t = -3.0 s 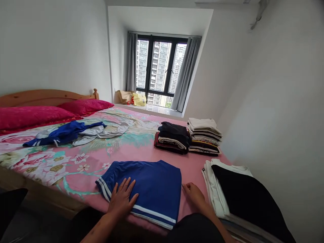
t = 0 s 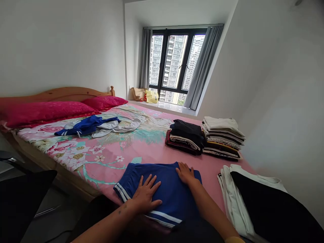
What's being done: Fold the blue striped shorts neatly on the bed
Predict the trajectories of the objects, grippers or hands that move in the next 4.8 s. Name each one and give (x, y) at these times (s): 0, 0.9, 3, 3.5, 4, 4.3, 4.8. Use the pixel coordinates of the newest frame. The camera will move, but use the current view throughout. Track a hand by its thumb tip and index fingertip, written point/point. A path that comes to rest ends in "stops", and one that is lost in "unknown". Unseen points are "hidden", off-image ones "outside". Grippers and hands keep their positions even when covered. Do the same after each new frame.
blue shorts with white side stripes: (162, 191) (162, 191) (136, 200) (131, 200) (159, 186) (165, 186) (164, 188)
left hand: (161, 204)/(162, 183) (157, 179)/(157, 166) (114, 208)/(124, 191) (119, 205)/(127, 191) (120, 167)/(123, 158) (131, 150)/(130, 145) (149, 170)/(153, 165)
right hand: (177, 169)/(178, 164) (175, 178)/(178, 169) unknown

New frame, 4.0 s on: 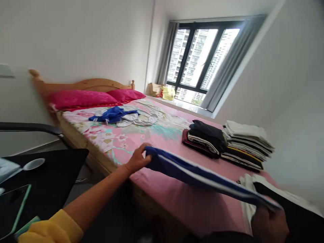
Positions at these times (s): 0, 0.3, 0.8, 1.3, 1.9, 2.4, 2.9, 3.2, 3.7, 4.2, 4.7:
blue shorts with white side stripes: (200, 177) (191, 179) (186, 181) stops
left hand: (150, 155)/(152, 147) (155, 141)/(153, 136) (169, 162)/(172, 158) (170, 168)/(171, 158) (177, 171)/(174, 159) (177, 179)/(178, 167) (182, 197)/(182, 182) (158, 176)/(160, 167) (198, 193)/(199, 182) (166, 162)/(166, 153) unknown

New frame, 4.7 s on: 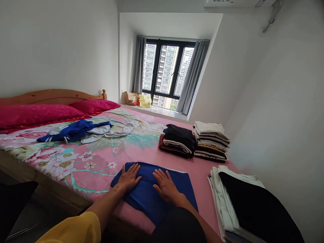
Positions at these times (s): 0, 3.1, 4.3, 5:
right hand: (155, 184)/(154, 174) (134, 182)/(137, 173) (137, 190)/(140, 180) (137, 188)/(140, 179)

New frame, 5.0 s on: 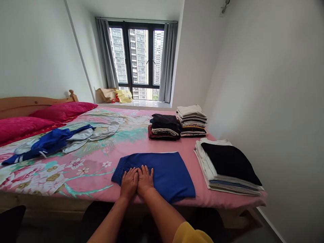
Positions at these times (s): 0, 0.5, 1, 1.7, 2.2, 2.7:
left hand: (136, 175)/(138, 169) (144, 180)/(140, 169) (143, 182)/(141, 171) (153, 175)/(156, 168) (153, 179)/(154, 168) (153, 179)/(154, 169)
right hand: (136, 177)/(137, 169) (189, 180)/(192, 171) (191, 195)/(190, 181) (159, 173)/(155, 169) stops

